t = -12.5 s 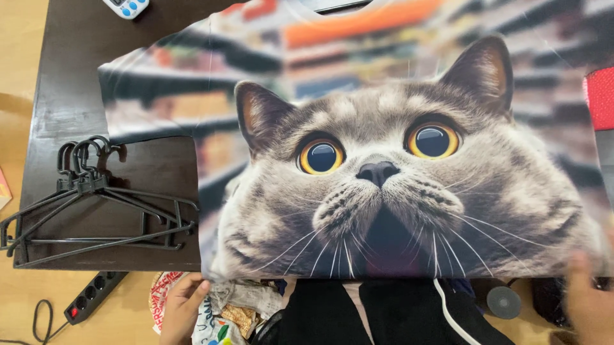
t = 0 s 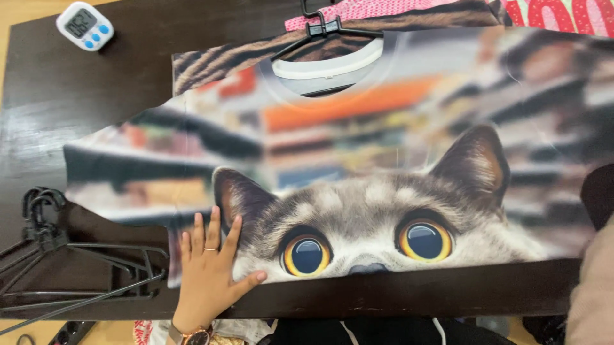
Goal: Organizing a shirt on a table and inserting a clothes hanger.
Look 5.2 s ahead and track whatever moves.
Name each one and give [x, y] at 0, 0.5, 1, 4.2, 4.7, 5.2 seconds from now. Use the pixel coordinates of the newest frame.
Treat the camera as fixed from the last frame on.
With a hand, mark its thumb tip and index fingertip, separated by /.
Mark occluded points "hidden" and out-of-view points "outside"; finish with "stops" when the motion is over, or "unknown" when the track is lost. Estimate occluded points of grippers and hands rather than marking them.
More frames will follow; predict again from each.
left hand: [266, 276]/[239, 220] [262, 262]/[235, 212] [292, 271]/[268, 220] [113, 180]/[100, 175] [95, 167]/[78, 163] [119, 161]/[101, 146]

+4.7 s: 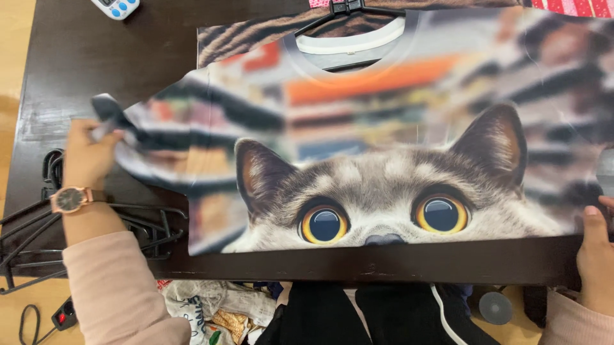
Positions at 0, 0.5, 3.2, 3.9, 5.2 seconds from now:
left hand: [118, 135]/[102, 130] [141, 128]/[124, 114] [246, 148]/[210, 101] [356, 240]/[329, 195] [362, 240]/[337, 190]
right hand: [593, 212]/[598, 200] [569, 207]/[596, 185] [537, 159]/[576, 106] [364, 240]/[370, 194] [364, 246]/[373, 194]

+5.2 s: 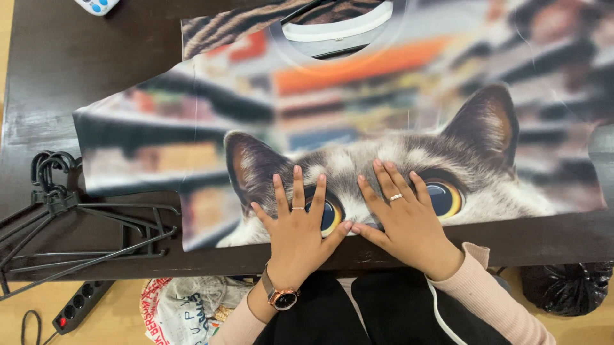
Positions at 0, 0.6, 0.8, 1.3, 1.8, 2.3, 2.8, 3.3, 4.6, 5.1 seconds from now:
left hand: [349, 224]/[324, 176] [349, 228]/[325, 176] [349, 227]/[326, 175] [349, 227]/[326, 176] [351, 227]/[327, 177] [289, 224]/[257, 180] [265, 220]/[235, 172] [344, 89]/[348, 48] [347, 83]/[350, 44] [372, 64]/[367, 12]
right hand: [352, 230]/[359, 180] [353, 231]/[358, 181] [353, 231]/[358, 181] [352, 231]/[358, 182] [353, 231]/[359, 182] [457, 214]/[475, 159] [533, 190]/[554, 139] [358, 167]/[340, 123] [344, 222]/[315, 174] [420, 168]/[401, 120]

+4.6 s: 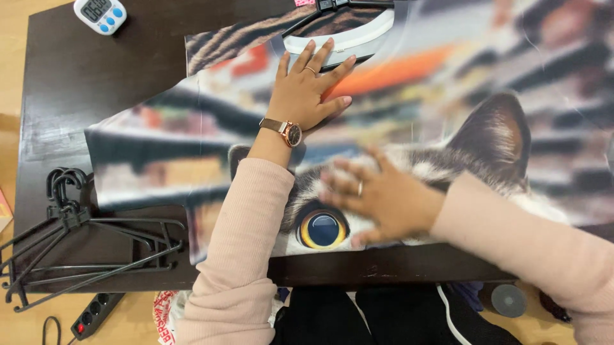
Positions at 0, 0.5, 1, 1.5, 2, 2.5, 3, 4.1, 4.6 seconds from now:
left hand: [351, 99]/[353, 58] [376, 78]/[369, 26] [446, 105]/[457, 56] [567, 137]/[606, 86] [555, 133]/[578, 102] [366, 141]/[377, 113] [287, 235]/[248, 197] [238, 220]/[199, 181] [228, 274]/[202, 269]
right hand: [351, 246]/[320, 196] [430, 191]/[409, 141] [460, 268]/[443, 206] [525, 188]/[572, 117] [556, 249]/[595, 192] [461, 282]/[442, 214] [331, 114]/[326, 64] stops

